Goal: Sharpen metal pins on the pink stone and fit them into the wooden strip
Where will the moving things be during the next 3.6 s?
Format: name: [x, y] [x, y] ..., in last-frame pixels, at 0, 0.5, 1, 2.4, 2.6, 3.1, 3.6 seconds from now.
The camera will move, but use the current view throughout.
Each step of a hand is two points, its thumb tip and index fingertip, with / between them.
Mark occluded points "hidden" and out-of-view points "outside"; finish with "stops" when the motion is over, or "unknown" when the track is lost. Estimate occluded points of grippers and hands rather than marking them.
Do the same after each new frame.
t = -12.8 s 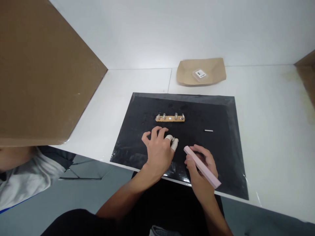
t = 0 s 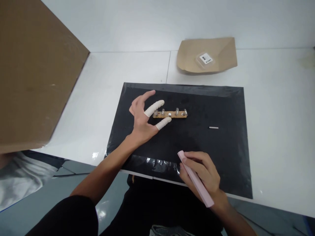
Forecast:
pink sharpening stone: [196, 179] [196, 178] [196, 177] [197, 174] [196, 173] stops
left hand: [168, 117]/[163, 102] [168, 122]/[168, 112] [168, 122]/[169, 120] [164, 124]/[165, 123] [163, 131]/[162, 133] [168, 139]/[163, 133] [157, 134]/[160, 129]

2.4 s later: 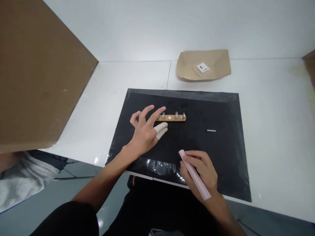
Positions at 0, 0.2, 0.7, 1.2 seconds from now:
left hand: [164, 127]/[166, 126] [163, 133]/[162, 134] [168, 141]/[164, 135] [158, 136]/[161, 131]

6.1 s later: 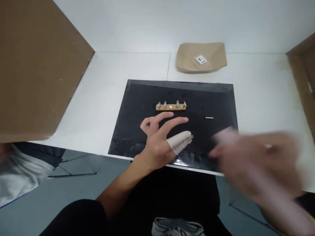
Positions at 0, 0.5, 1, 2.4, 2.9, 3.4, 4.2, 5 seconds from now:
small metal pin: [192, 136] [190, 137] [175, 114] [172, 105] stops
left hand: [188, 137]/[188, 137] [189, 137]/[189, 136] [173, 115]/[173, 114] [170, 106]/[169, 105] [170, 106]/[169, 104] [170, 111]/[171, 100] [154, 112]/[156, 104] [159, 109]/[160, 108]

